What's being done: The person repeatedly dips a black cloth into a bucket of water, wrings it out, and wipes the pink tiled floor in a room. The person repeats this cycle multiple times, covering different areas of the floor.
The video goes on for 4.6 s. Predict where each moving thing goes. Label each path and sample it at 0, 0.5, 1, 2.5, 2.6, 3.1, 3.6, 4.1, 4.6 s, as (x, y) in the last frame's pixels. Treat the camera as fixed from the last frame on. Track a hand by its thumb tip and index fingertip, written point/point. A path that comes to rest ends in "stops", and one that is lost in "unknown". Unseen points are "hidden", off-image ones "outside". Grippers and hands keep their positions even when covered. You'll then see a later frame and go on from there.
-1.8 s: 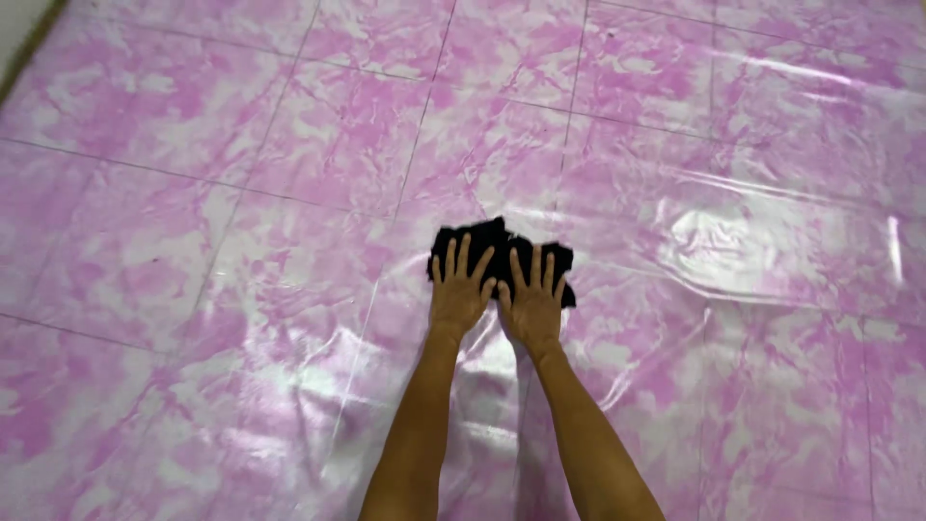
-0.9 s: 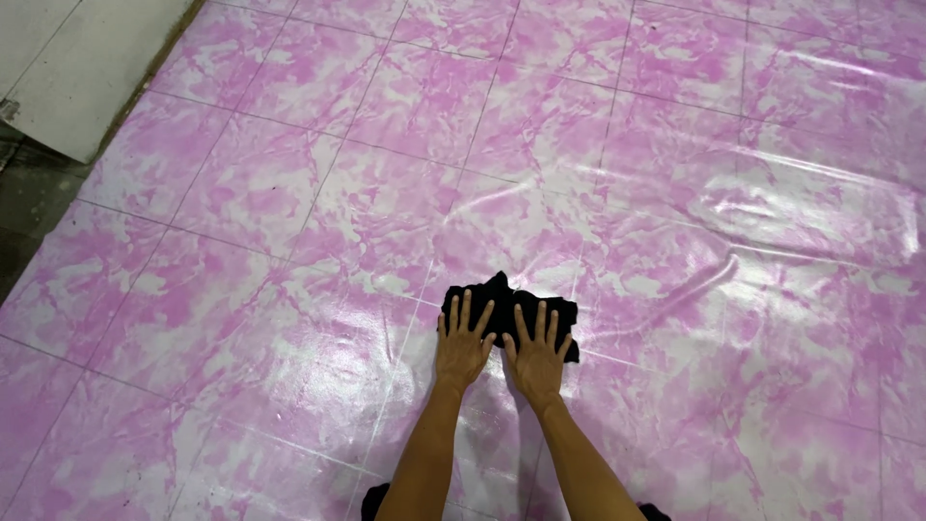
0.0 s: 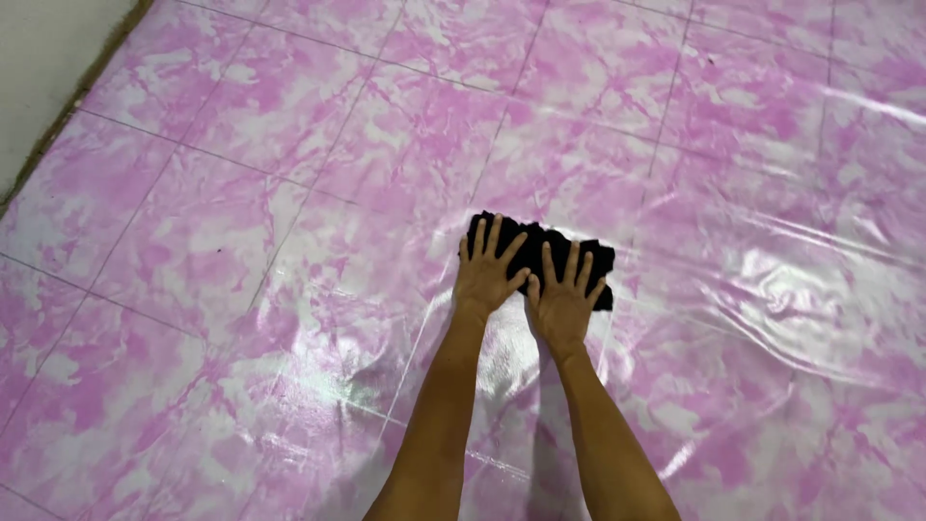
black cloth: (538, 259) (519, 299) (497, 377) (488, 268) (484, 288) (462, 370) (459, 328) (459, 236) (452, 268)
left hand: (530, 269)/(525, 233) (506, 322)/(502, 285) (484, 406)/(478, 363) (473, 295)/(477, 259) (471, 314)/(475, 277) (452, 399)/(449, 357) (451, 347)/(452, 310) (452, 249)/(455, 218) (443, 292)/(446, 258)
right hand: (531, 276)/(545, 244) (512, 324)/(522, 289) (493, 405)/(502, 369) (481, 295)/(489, 263) (478, 316)/(487, 282) (460, 403)/(465, 362) (459, 351)/(462, 315) (456, 254)/(464, 223) (449, 294)/(455, 258)

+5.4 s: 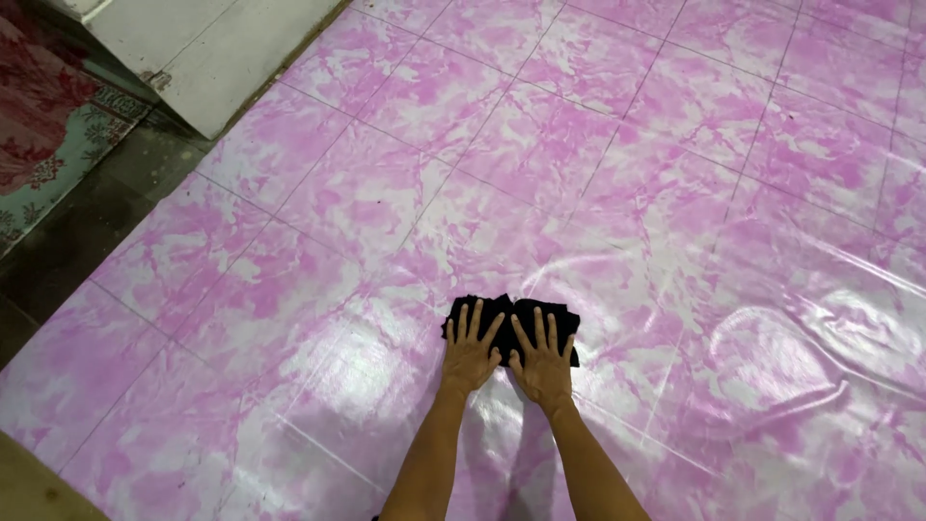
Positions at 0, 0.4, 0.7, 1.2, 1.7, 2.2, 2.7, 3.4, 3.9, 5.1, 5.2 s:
black cloth: (511, 327) (518, 274) (521, 244) (512, 265) (488, 328) (503, 299) (540, 221) (549, 304) (558, 357) (591, 252) (595, 268)
left hand: (495, 351)/(502, 313) (504, 291)/(513, 259) (506, 257)/(517, 226) (496, 288)/(503, 254) (478, 353)/(476, 329) (496, 314)/(496, 282) (535, 228)/(535, 201) (540, 325)/(540, 292) (550, 383)/(558, 348) (584, 267)/(584, 239) (587, 286)/(586, 256)
right hand: (513, 351)/(513, 317) (518, 297)/(522, 265) (517, 265)/(525, 234) (507, 289)/(514, 258) (488, 362)/(492, 329) (502, 317)/(512, 284) (538, 234)/(552, 207) (547, 333)/(564, 299) (557, 386)/(565, 353) (590, 271)/(599, 246) (594, 287)/(603, 261)

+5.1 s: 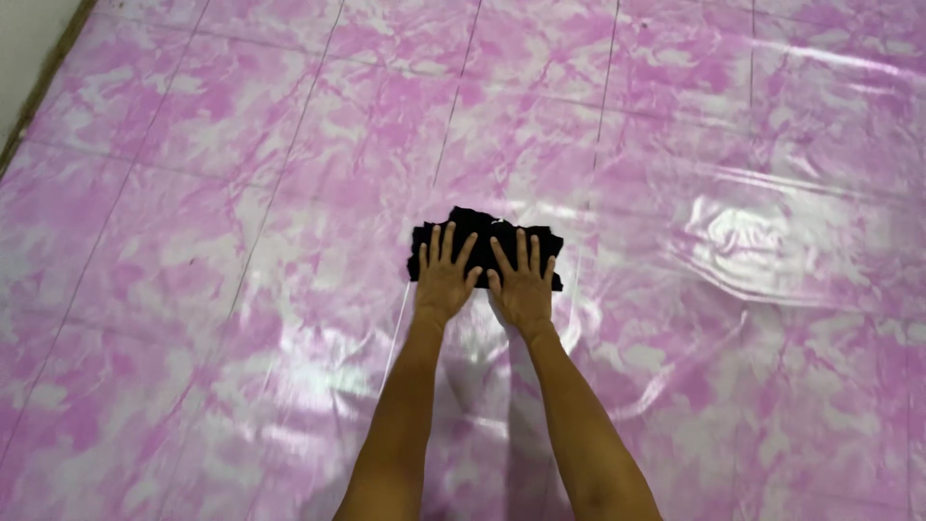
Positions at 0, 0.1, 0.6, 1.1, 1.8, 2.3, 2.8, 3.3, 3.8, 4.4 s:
black cloth: (485, 247) (493, 265) (502, 355) (502, 321) (524, 262) (520, 336) (520, 362) (543, 294) (562, 244) (547, 323)
left hand: (481, 267)/(475, 234) (489, 287)/(481, 253) (495, 381)/(491, 341) (496, 335)/(494, 297) (513, 279)/(514, 245) (510, 357)/(511, 318) (513, 389)/(512, 350) (537, 309)/(540, 273) (554, 261)/(557, 224) (541, 349)/(540, 308)
right hand: (488, 270)/(492, 238) (496, 287)/(499, 254) (506, 382)/(510, 345) (508, 339)/(510, 304) (530, 278)/(533, 247) (528, 357)/(531, 321) (519, 385)/(530, 352) (539, 308)/(555, 276) (560, 258)/(575, 228) (544, 350)/(557, 315)

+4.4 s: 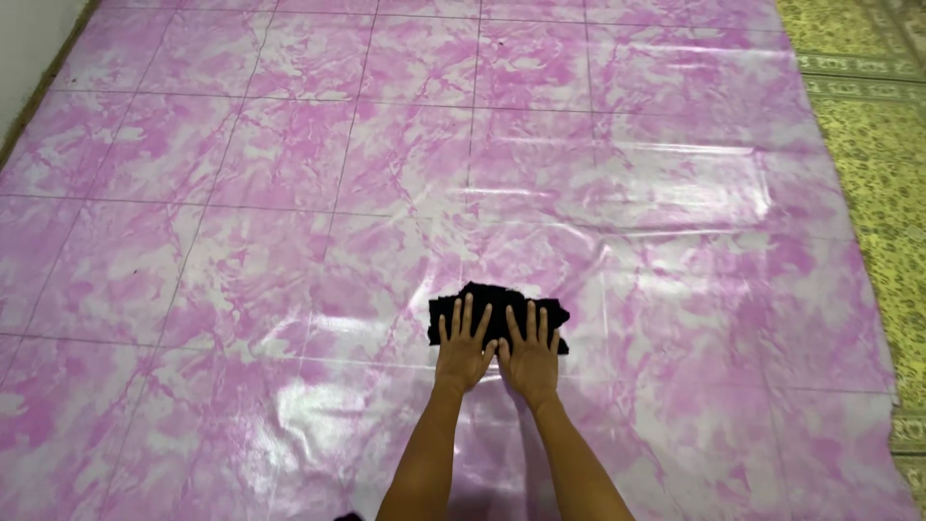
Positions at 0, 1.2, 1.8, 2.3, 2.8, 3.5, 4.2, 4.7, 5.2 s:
black cloth: (499, 317) (510, 250) (510, 277) (514, 329) (528, 308) (558, 223) (588, 299) (615, 327) (639, 251)
left hand: (497, 341)/(491, 306) (502, 271)/(500, 240) (500, 307)/(500, 276) (509, 370)/(503, 333) (523, 330)/(524, 298) (551, 240)/(553, 214) (582, 329)/(585, 296) (605, 359)/(612, 326) (628, 270)/(632, 245)
right hand: (500, 341)/(507, 309) (510, 263)/(520, 234) (513, 298)/(519, 271) (520, 354)/(526, 323) (529, 325)/(536, 295) (557, 235)/(565, 211) (592, 320)/(599, 291) (614, 347)/(625, 319) (635, 265)/(648, 241)

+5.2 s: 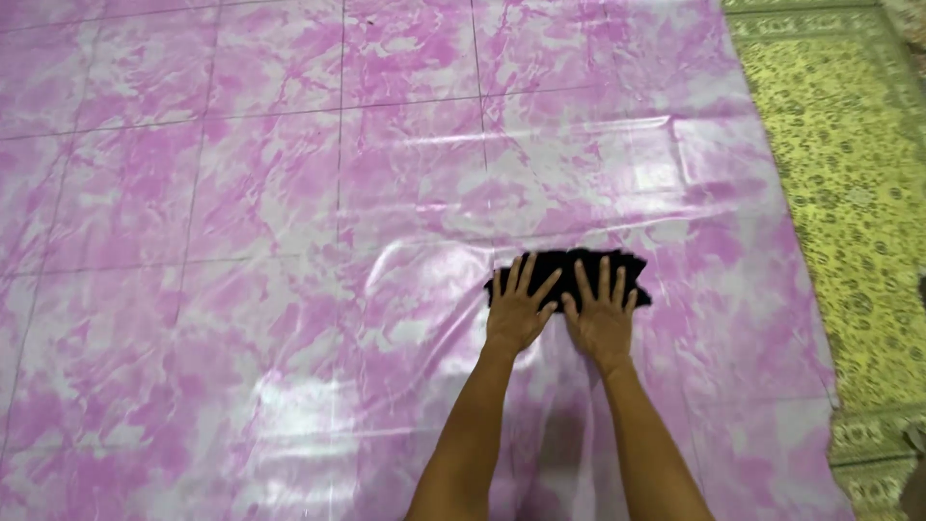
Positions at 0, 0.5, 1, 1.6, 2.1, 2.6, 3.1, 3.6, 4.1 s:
black cloth: (567, 278) (573, 267) (591, 338) (622, 368) (627, 277) (630, 242) (646, 312) (691, 356) (704, 282)
left hand: (556, 303)/(559, 271) (561, 299)/(566, 266) (579, 384)/(583, 343) (617, 411)/(613, 366) (618, 310)/(618, 273) (610, 280)/(625, 247) (625, 362)/(638, 323) (675, 394)/(678, 353) (685, 313)/(690, 274)
right hand: (564, 296)/(577, 264) (570, 288)/(582, 258) (593, 362)/(600, 328) (621, 401)/(631, 361) (622, 302)/(637, 270) (632, 264)/(640, 237) (654, 345)/(659, 313) (691, 386)/(702, 352) (706, 303)/(712, 273)

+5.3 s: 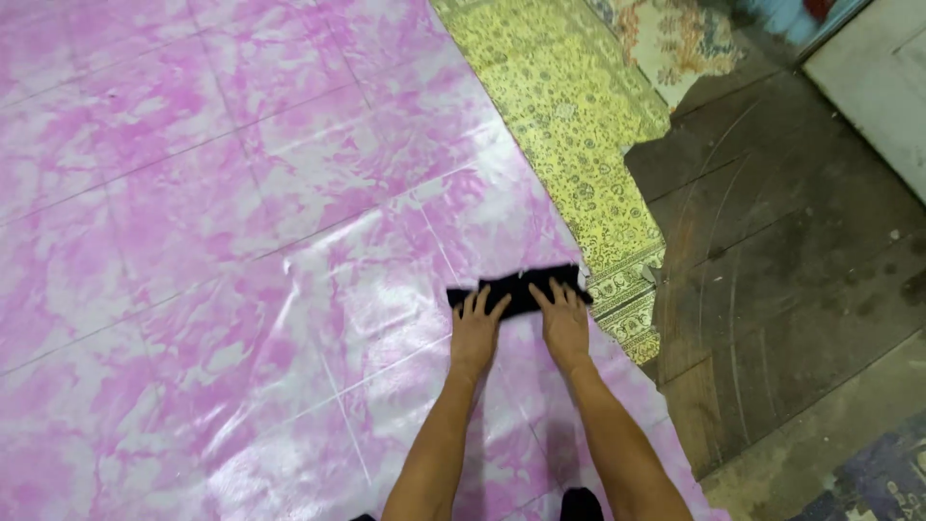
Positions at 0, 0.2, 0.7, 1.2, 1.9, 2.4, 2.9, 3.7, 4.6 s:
black cloth: (519, 292) (521, 312) (511, 379) hidden hidden hidden hidden outside outside
left hand: (492, 326)/(510, 297) (493, 330)/(506, 305) (450, 398)/(439, 372) unknown
right hand: (549, 312)/(530, 286) (551, 319)/(534, 297) (558, 384)/(549, 358) outside unknown

